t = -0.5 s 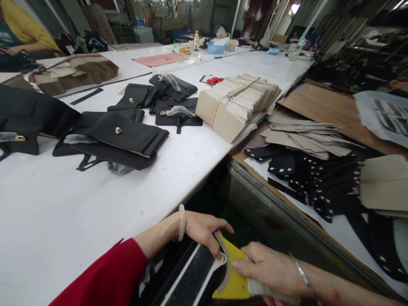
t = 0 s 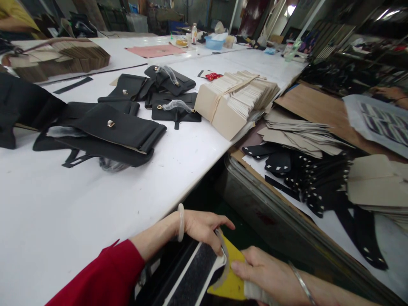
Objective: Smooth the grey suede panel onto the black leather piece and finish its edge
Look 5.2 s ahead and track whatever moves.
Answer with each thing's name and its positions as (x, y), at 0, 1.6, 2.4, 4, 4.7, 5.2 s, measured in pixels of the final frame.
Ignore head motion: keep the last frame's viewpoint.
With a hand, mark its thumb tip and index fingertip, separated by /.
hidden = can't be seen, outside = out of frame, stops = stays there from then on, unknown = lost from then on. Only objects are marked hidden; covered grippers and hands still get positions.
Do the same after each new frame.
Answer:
black leather piece with grey suede panel: (190, 275) (176, 303) outside outside outside outside
yellow notched scraper tool: (236, 274) (209, 281) (272, 287) (206, 221) (191, 226) hidden
left hand: (221, 268)/(235, 231) (225, 267)/(233, 227) (230, 264)/(225, 225) (224, 284)/(214, 239) (225, 301)/(213, 231) (213, 254)/(218, 239)
right hand: (233, 263)/(241, 290) (207, 268)/(212, 301) (260, 288)/(242, 287) (197, 236)/(199, 245) (226, 258)/(205, 241) unknown

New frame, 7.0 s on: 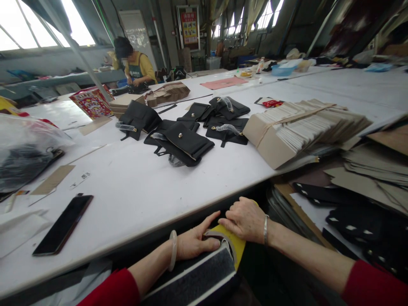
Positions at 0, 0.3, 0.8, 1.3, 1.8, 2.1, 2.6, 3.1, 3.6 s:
black leather piece with grey suede panel: (193, 281) (194, 282) (194, 285) (196, 284) (195, 287) (194, 291) (190, 295) (191, 287) (194, 281)
yellow notched scraper tool: (236, 238) (236, 239) (237, 241) (239, 245) (239, 248) (240, 255) (240, 266) (251, 248) (239, 230)
left hand: (222, 246)/(217, 213) (223, 246)/(229, 228) (223, 247)/(227, 243) (222, 248)/(226, 248) (222, 250)/(226, 248) (223, 250)/(226, 251) (221, 241)/(224, 255) (221, 246)/(228, 240) (220, 243)/(229, 242)
right hand: (220, 220)/(233, 224) (218, 220)/(233, 224) (218, 222)/(232, 227) (219, 224)/(233, 229) (220, 224)/(235, 232) (222, 227)/(236, 237) (225, 236)/(238, 248) (241, 228)/(249, 255) (228, 240)/(226, 230)

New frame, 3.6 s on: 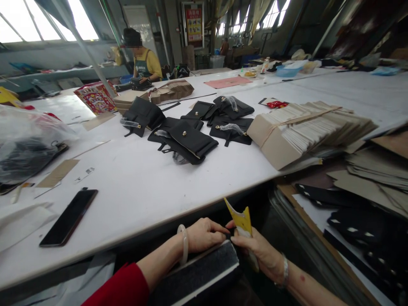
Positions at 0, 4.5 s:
yellow notched scraper tool: (244, 228) (139, 277)
right hand: (233, 237)/(230, 227) outside/(131, 275)

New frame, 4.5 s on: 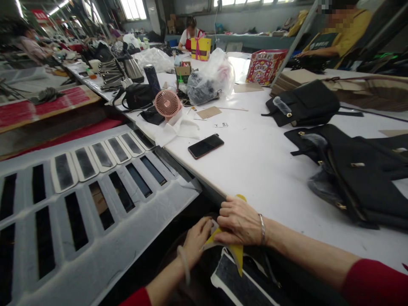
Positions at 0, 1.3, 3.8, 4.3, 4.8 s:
black leather piece with grey suede panel: hidden (244, 288) hidden hidden outside
yellow notched scraper tool: (233, 241) (240, 250) hidden hidden (234, 229)
right hand: (213, 239)/(225, 229) (218, 243)/(231, 235) unknown

